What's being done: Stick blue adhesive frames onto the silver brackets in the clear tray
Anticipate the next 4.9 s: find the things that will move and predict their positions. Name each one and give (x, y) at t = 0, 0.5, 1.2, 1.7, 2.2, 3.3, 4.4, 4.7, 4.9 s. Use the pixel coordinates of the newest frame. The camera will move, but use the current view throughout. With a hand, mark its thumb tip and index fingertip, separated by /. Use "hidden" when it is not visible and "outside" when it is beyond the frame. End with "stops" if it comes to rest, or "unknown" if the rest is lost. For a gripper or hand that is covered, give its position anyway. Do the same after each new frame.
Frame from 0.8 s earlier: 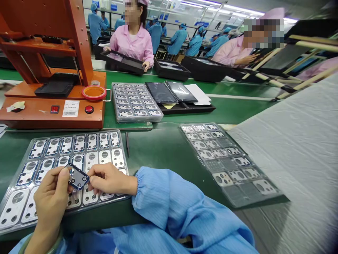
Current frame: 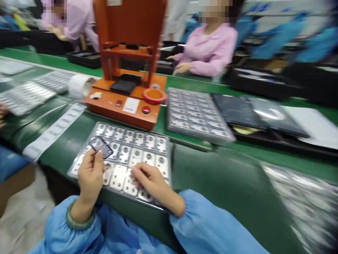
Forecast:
silver bracket with blue frame: (101, 147) (92, 148) (136, 158) stops
white backing strip with blue frames: (55, 131) (55, 131) (55, 131) (55, 131) (55, 131) (60, 123) stops
left hand: (101, 151)/(102, 152) (90, 154)/(87, 143) (131, 158)/(131, 151) (104, 154)/(102, 150) (59, 154)/(62, 155) (53, 138)/(41, 136) (47, 136)/(34, 132) (44, 134)/(36, 133) (44, 135)/(39, 135)
right hand: (131, 170)/(134, 178) (135, 168)/(135, 175) (150, 153)/(147, 160) (149, 154)/(147, 160) (149, 153)/(148, 159) (148, 153)/(146, 158) (143, 153)/(143, 160) stops

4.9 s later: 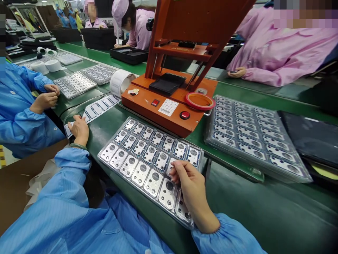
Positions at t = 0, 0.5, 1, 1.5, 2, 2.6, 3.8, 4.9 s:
blue adhesive frame: (71, 128) (99, 122) (162, 152) (166, 162) (171, 163) (177, 168) (175, 168) (174, 168)
left hand: (83, 118)/(79, 117) (100, 124)/(97, 124) (159, 160)/(153, 155) (160, 164)/(158, 158) (164, 164)/(160, 164) (169, 169)/(167, 172) stops
right hand: (175, 160)/(171, 166) (173, 162)/(170, 168) (181, 165)/(175, 165) (174, 170)/(173, 175) (177, 172)/(176, 176) (184, 176)/(182, 181) (179, 175)/(179, 181) (179, 176)/(179, 182)

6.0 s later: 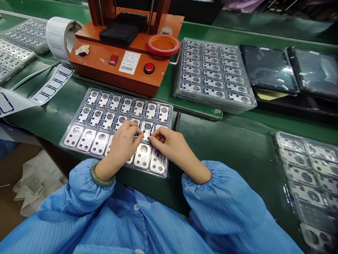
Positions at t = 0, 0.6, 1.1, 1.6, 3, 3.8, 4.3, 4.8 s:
silver bracket: (147, 131) (147, 131) (147, 131) (147, 131) (103, 116) (105, 118) (106, 121) (106, 123)
blue adhesive frame: (147, 130) (146, 128) (148, 128) (147, 129) (105, 116) (107, 118) (107, 121) (107, 123)
left hand: (139, 134)/(140, 135) (140, 134)/(141, 135) (142, 134)/(143, 134) (142, 133)/(143, 133) (101, 128)/(101, 127) (104, 130)/(103, 127) (102, 131)/(96, 120) (102, 128)/(102, 126)
right hand: (152, 138)/(153, 141) (152, 138)/(154, 142) (148, 136)/(155, 140) (147, 136)/(154, 139) (111, 127)/(118, 126) (112, 128)/(118, 128) (114, 130)/(116, 130) (115, 132)/(116, 132)

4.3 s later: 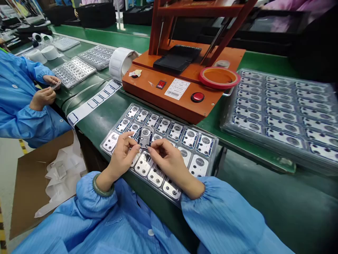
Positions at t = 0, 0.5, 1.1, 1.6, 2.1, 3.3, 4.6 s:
silver bracket: (145, 138) (144, 140) (142, 143) (140, 145) (138, 149) stops
blue adhesive frame: (145, 138) (144, 140) (142, 143) (140, 145) (138, 149) stops
left hand: (139, 147)/(135, 135) (139, 143)/(138, 141) (139, 141)/(136, 146) (135, 141)/(137, 143) (133, 140)/(137, 145) (127, 141)/(137, 145) (133, 140)/(138, 144)
right hand: (150, 148)/(152, 149) (150, 151)/(151, 151) (148, 154)/(148, 155) (146, 155)/(147, 157) (145, 157)/(146, 158) (145, 159)/(146, 159) (150, 159)/(144, 157)

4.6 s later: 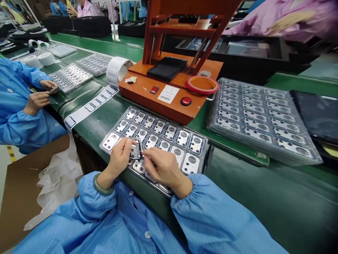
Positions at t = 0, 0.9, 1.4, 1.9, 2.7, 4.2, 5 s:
silver bracket: (136, 150) (136, 151) (137, 154) (139, 159) (140, 161) (143, 161) (147, 155)
blue adhesive frame: (136, 150) (136, 151) (137, 154) (139, 159) (140, 161) (143, 161) (147, 155)
left hand: (130, 140)/(135, 144) (129, 142)/(135, 147) (133, 143)/(137, 149) (138, 147)/(139, 148) (136, 147)/(137, 151) (138, 157)/(137, 157) (141, 148)/(140, 145)
right hand: (146, 157)/(141, 156) (141, 157)/(143, 163) (142, 152)/(145, 161) (143, 154)/(147, 163) (143, 156)/(147, 163) (143, 155)/(144, 160) (146, 146)/(148, 153)

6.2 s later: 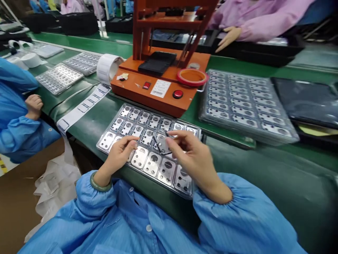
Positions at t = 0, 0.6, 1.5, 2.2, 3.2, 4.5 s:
silver bracket: (163, 143) (173, 148) stops
blue adhesive frame: (163, 143) (173, 148) stops
blue adhesive frame: hidden hidden hidden hidden (91, 104) (164, 147)
white backing strip with blue frames: (83, 107) (83, 107) (86, 106) (85, 103) (83, 102) (94, 115)
left hand: (136, 142)/(138, 139) (135, 142)/(138, 142) (77, 110)/(72, 108) (85, 109)/(82, 110) (93, 106)/(93, 106) (158, 151)/(155, 150)
right hand: (169, 140)/(169, 135) (174, 147)/(175, 147) (176, 144)/(178, 147) (175, 144)/(176, 147) (175, 144)/(176, 147) (172, 155)/(170, 153)

